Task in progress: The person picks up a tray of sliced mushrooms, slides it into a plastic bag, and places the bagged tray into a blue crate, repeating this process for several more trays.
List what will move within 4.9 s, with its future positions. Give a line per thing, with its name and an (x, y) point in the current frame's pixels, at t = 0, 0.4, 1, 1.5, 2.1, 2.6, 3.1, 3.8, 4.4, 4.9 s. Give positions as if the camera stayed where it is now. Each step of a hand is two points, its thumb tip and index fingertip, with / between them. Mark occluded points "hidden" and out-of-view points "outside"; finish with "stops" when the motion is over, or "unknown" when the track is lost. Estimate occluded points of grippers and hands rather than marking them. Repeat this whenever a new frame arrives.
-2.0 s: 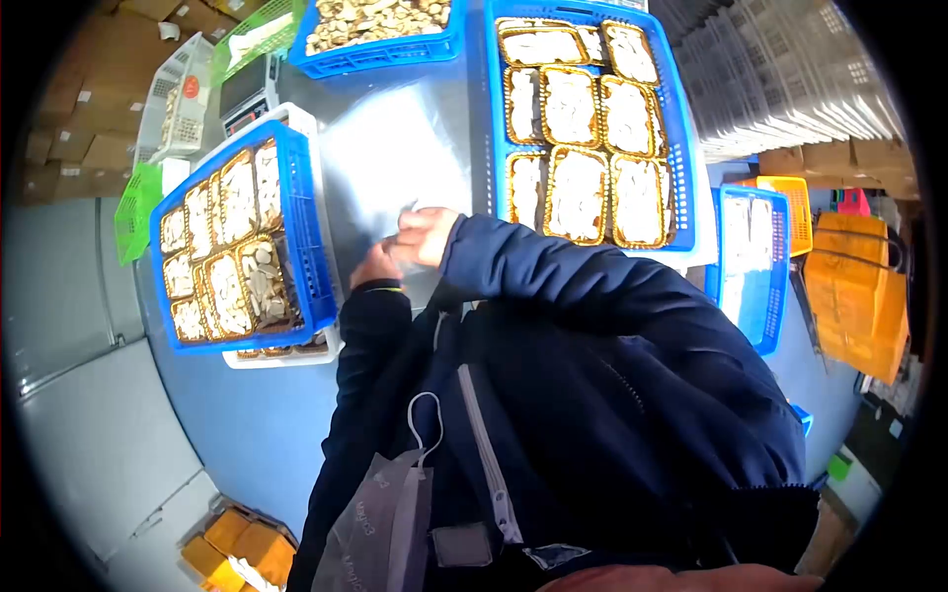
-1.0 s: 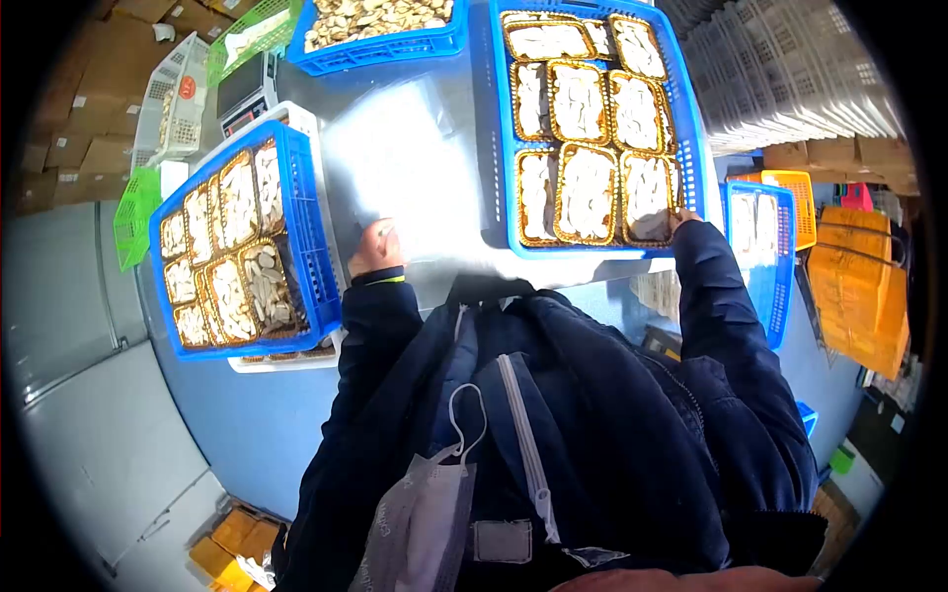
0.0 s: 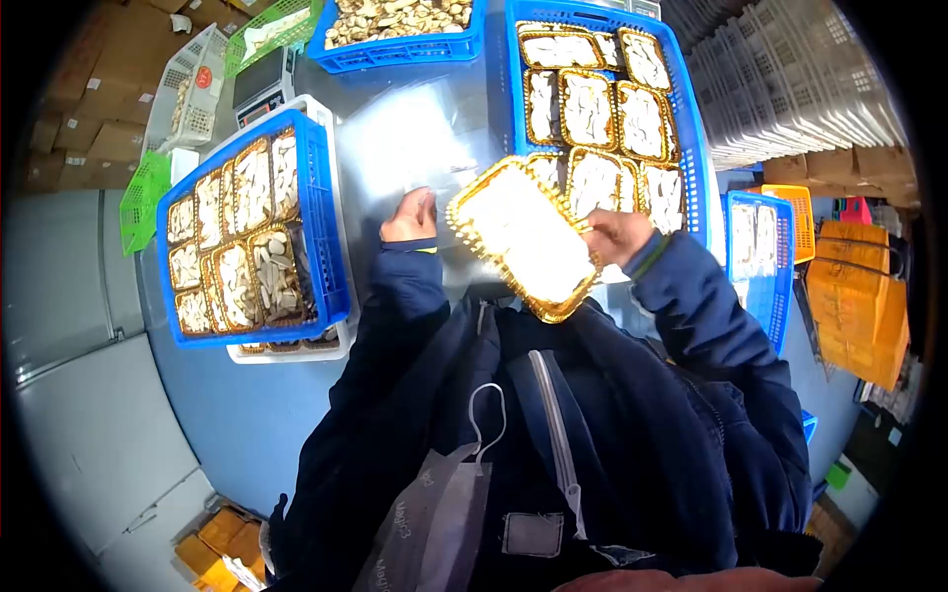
gold tray of sliced mushrooms: (524, 237) (452, 272) (415, 244) (381, 267) (414, 222) (426, 211) (436, 189) (536, 194) (731, 203) (772, 238)
clear plastic bag: (422, 160) (401, 180) (390, 173) (349, 204) (401, 185) (412, 200) (438, 187) (533, 194) (712, 204) (759, 238)
left hand: (428, 200)/(423, 196) (403, 240)/(400, 223) (435, 279)/(429, 240) (351, 231)/(362, 193) (391, 227)/(433, 205) (369, 202)/(413, 168) (420, 210)/(467, 191) (503, 199)/(556, 199) (696, 217)/(701, 201) (726, 248)/(737, 233)
right hand: (586, 241)/(585, 235) (517, 255)/(516, 253) (515, 228)/(519, 223) (503, 227)/(505, 223) (520, 238)/(523, 230) (530, 213)/(527, 209) (547, 207)/(537, 196) (597, 229)/(611, 247) (736, 244)/(744, 239) (765, 276)/(758, 273)

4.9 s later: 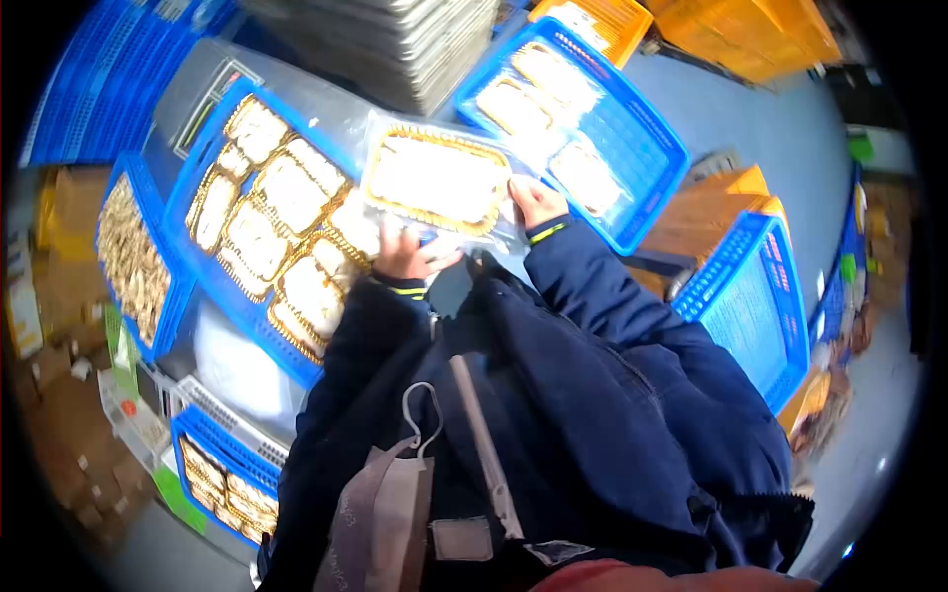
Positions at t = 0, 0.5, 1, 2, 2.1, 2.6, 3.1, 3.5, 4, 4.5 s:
gold tray of sliced mushrooms: (437, 181) (625, 152) (620, 148) (575, 190) stops
clear plastic bag: (440, 182) (625, 153) (620, 149) (575, 190) stops
clear plastic bag: hidden hidden hidden (243, 370) (243, 370) (243, 370) (243, 378) (228, 412) (232, 401) (227, 400)
left hand: (415, 241)/(416, 207) (369, 254)/(383, 227) (398, 243)/(405, 225) (298, 446)/(299, 437) (304, 464)/(303, 456) (308, 485)/(307, 476) (296, 471)/(296, 463) (276, 445)/(264, 443) (281, 441)/(269, 432) (259, 438)/(252, 433)
right hand: (514, 184)/(512, 183) (654, 183)/(650, 180) (652, 163)/(647, 162) (264, 418)/(250, 414) (286, 421)/(256, 415) (291, 395)/(267, 392) (280, 404)/(276, 402) (265, 430)/(266, 430) (281, 425)/(278, 425) (270, 432)/(250, 424)

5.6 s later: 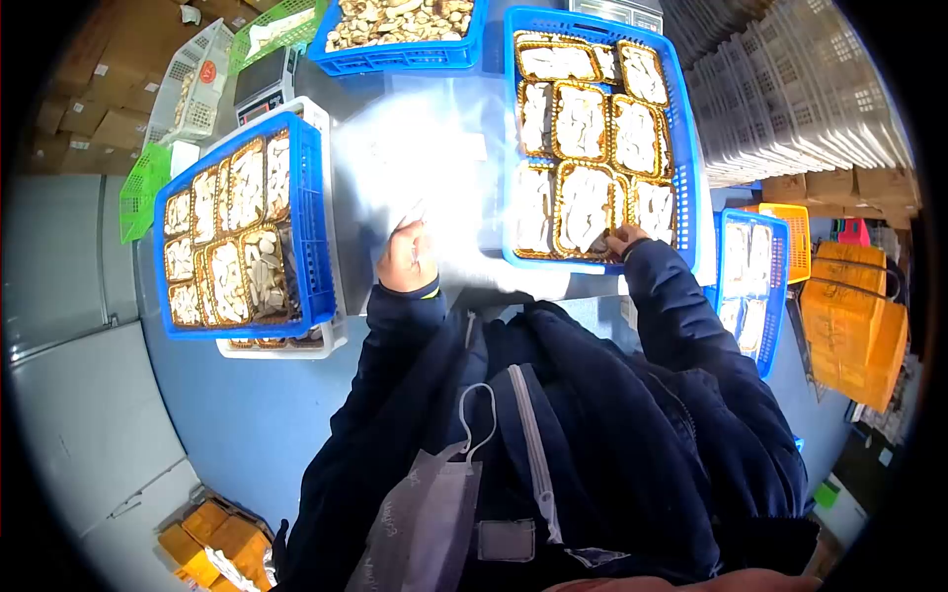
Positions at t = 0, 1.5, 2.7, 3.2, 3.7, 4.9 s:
gold tray of sliced mushrooms: (584, 209) (456, 289) (468, 243) (522, 213) (579, 206) (696, 222)
clear plastic bag: (430, 170) (407, 187) (434, 184) (492, 181) (571, 192) (704, 229)
left hand: (425, 229)/(421, 226) (423, 227)/(416, 229) (402, 213)/(445, 190) (480, 199)/(531, 189) (530, 189)/(552, 159) (671, 232)/(677, 226)
right hand: (606, 239)/(614, 238) (511, 297)/(515, 293) (528, 269)/(530, 264) (580, 248)/(580, 242) (623, 231)/(620, 221) (713, 266)/(705, 267)

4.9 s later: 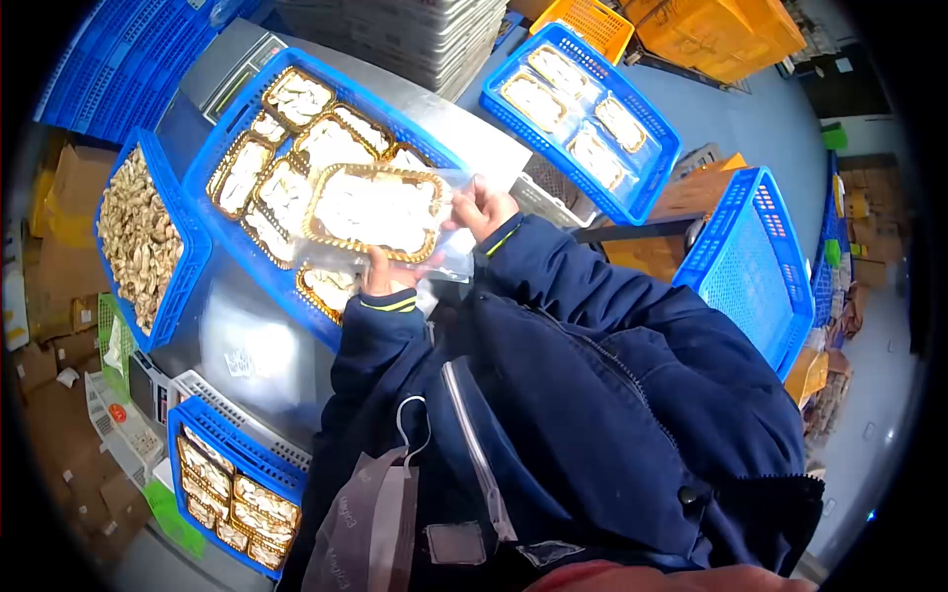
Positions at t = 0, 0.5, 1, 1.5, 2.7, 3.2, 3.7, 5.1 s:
gold tray of sliced mushrooms: (376, 212) (439, 138) (618, 164) (590, 175) hidden hidden (595, 154) (595, 154)
clear plastic bag: (379, 216) (442, 141) (621, 166) (590, 175) hidden hidden (595, 154) (595, 154)
clear plastic bag: hidden hidden hidden hidden (245, 368) (241, 391) (248, 403) (274, 376)
left hand: (370, 246)/(395, 209) (472, 152)/(463, 138) (444, 160)/(451, 152) (463, 158)/(466, 147) (336, 472)/(342, 466) (289, 408)/(295, 400) (295, 429)/(297, 426) (256, 422)/(254, 413)
right hand: (457, 197)/(456, 204) (510, 126)/(500, 130) (655, 170)/(644, 170) (618, 185)/(620, 186) (299, 378)/(273, 377) (286, 405)/(271, 398) (279, 403)/(289, 404) (370, 151)/(382, 136)

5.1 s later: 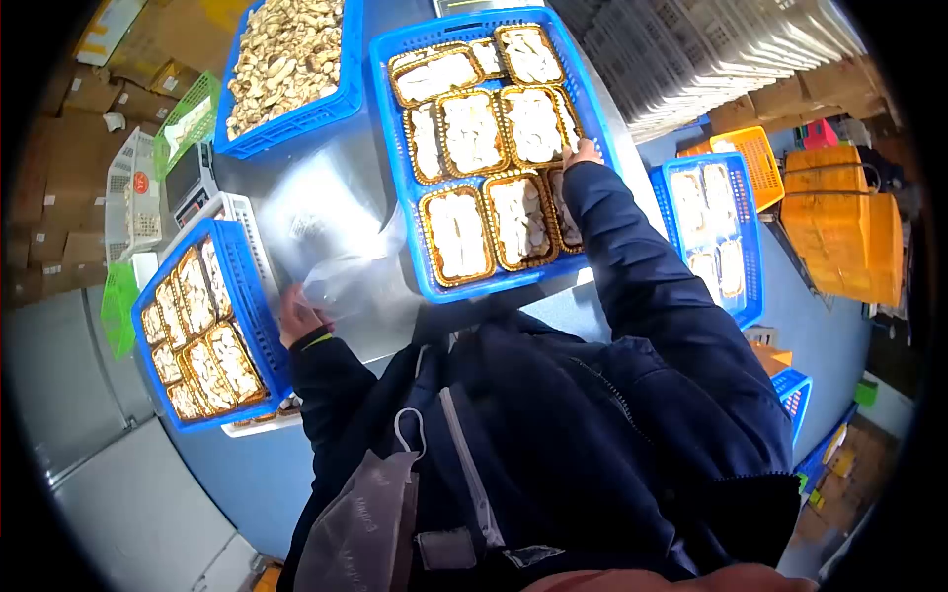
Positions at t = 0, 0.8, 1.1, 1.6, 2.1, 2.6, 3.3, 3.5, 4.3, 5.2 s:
gold tray of sliced mushrooms: (535, 126) (522, 158) (356, 350) (362, 312) (358, 284) (353, 277) (381, 258) (385, 263) (425, 252) (725, 254)
clear plastic bag: (353, 266) (329, 231) (338, 240) (306, 259) (330, 250) (330, 246) (359, 245) (363, 254) (440, 245) (724, 257)
left hand: (302, 294)/(305, 285) (288, 264)/(287, 256) (310, 275)/(308, 255) (287, 329)/(271, 311) (350, 368)/(310, 326) (293, 312)/(304, 284) (336, 304)/(358, 272) (349, 304)/(370, 275) (427, 311)/(432, 275) (600, 226)/(593, 213)
right hand: (567, 149)/(582, 144) (566, 190)/(562, 192) (409, 337)/(408, 344) (400, 316)/(408, 323) (399, 300)/(398, 294) (399, 298)/(397, 286) (423, 277)/(423, 279) (429, 277)/(434, 280) (496, 288)/(507, 294) (742, 296)/(738, 295)

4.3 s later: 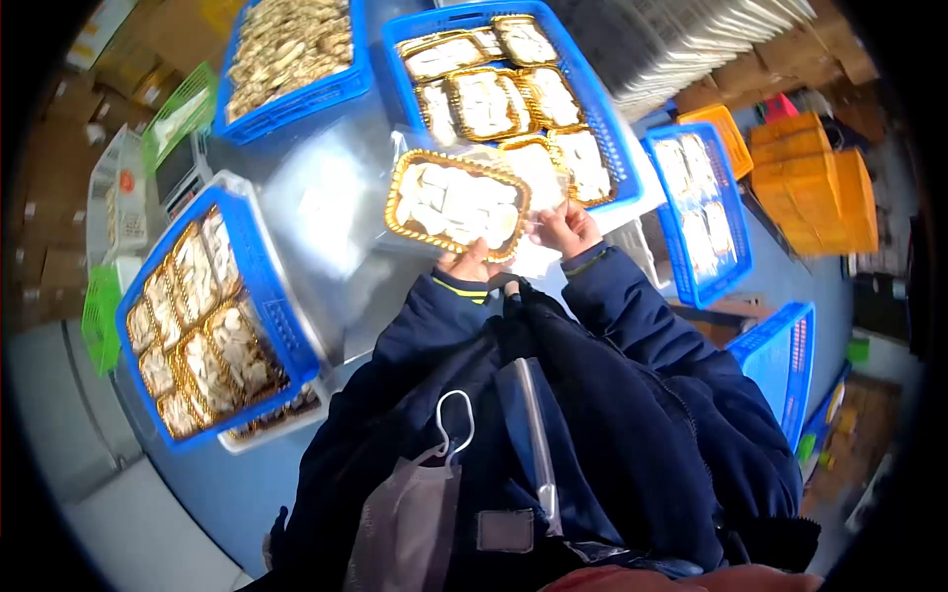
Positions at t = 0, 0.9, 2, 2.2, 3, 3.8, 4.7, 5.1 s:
gold tray of sliced mushrooms: (456, 204) (709, 212) (697, 161) stops
clear plastic bag: (467, 201) (710, 215) (697, 161) stops
clear plastic bag: (323, 200) (323, 200) (323, 200) (323, 200) (323, 200) (330, 211) (343, 217) (358, 215)
left hand: (480, 242)/(478, 212) (616, 167)/(606, 161) (621, 157)/(613, 152) (561, 173)/(564, 169) (344, 336)/(346, 327) (330, 269)/(323, 258) (309, 230)/(303, 229) (325, 221)/(318, 221)
right hand: (546, 213)/(555, 220) (733, 245)/(730, 246) (732, 212)/(736, 214) (676, 141)/(672, 133) (367, 246)/(351, 244) (352, 255)/(353, 240) (518, 118)/(523, 118) (540, 124)/(541, 121)

